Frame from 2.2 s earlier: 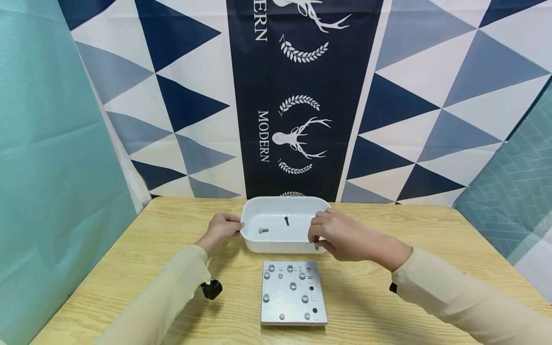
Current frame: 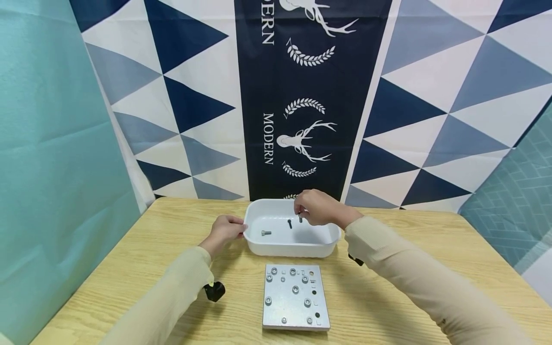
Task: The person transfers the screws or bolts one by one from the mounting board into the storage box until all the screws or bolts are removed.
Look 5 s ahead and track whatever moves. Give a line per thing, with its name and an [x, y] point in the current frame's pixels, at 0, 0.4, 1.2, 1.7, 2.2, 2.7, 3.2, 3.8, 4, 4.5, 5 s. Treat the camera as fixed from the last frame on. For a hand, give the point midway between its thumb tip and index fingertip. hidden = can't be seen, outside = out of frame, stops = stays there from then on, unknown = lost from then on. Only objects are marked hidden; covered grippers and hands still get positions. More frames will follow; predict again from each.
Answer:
right hand: [309, 216] [307, 214] [307, 210] [307, 210] [311, 216] [318, 233] [318, 252] [318, 277] [317, 286] [316, 305] [313, 320]

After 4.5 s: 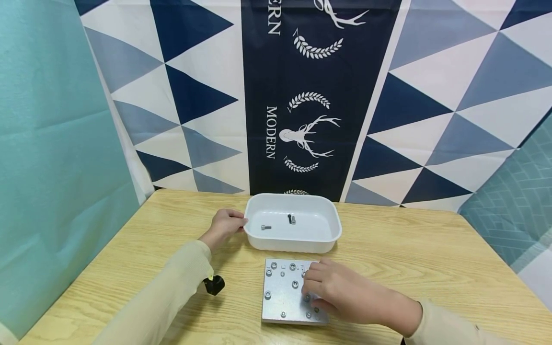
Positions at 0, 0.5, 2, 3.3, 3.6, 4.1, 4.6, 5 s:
right hand: [317, 302] [314, 317] [316, 318] [311, 322] [311, 322] [312, 322] [312, 320] [308, 318]

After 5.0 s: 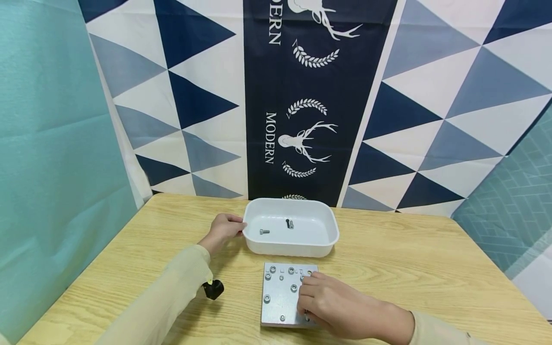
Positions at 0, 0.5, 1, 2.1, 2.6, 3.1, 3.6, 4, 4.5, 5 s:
slim silver bolt: [307, 317] [305, 309] [305, 293] [306, 261] [307, 249] [305, 239] [302, 234] [302, 230] [298, 225] [295, 218]
right hand: [308, 317] [310, 309] [311, 293] [314, 259] [316, 248] [313, 238] [309, 233] [310, 228] [305, 222] [303, 215]

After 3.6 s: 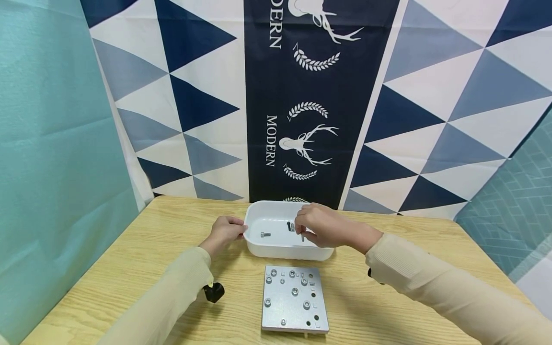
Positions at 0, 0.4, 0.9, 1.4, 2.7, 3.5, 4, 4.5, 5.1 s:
slim silver bolt: [303, 238] [303, 233] [299, 228] [296, 221] [273, 233] stops
right hand: [310, 236] [310, 231] [306, 225] [304, 218] [307, 215] [311, 237] [310, 255] [304, 276] [300, 303]

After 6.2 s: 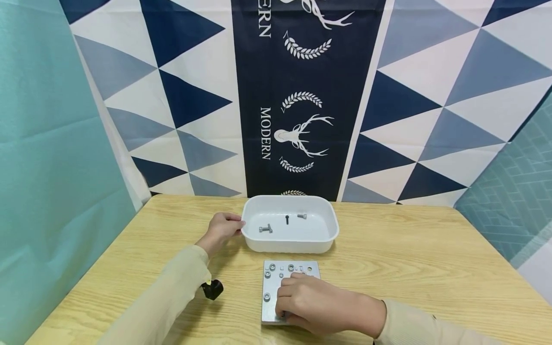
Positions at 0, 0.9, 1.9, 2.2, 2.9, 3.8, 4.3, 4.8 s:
slim silver bolt: [283, 315] [282, 315] [281, 314] [281, 313] [282, 313] [284, 304] [290, 294] [296, 280]
right hand: [291, 320] [287, 319] [287, 315] [287, 313] [288, 312] [291, 303] [298, 291] [304, 277]

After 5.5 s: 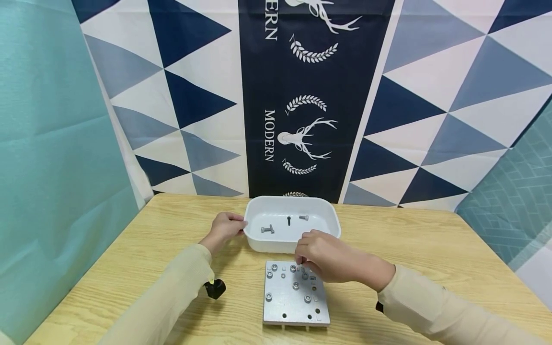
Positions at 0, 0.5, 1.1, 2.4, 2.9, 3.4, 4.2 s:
slim silver bolt: [303, 268] [304, 259] [307, 248] [299, 228] [299, 222] [295, 215] [289, 219]
right hand: [311, 265] [313, 255] [315, 245] [307, 226] [307, 220] [302, 211] [299, 206]

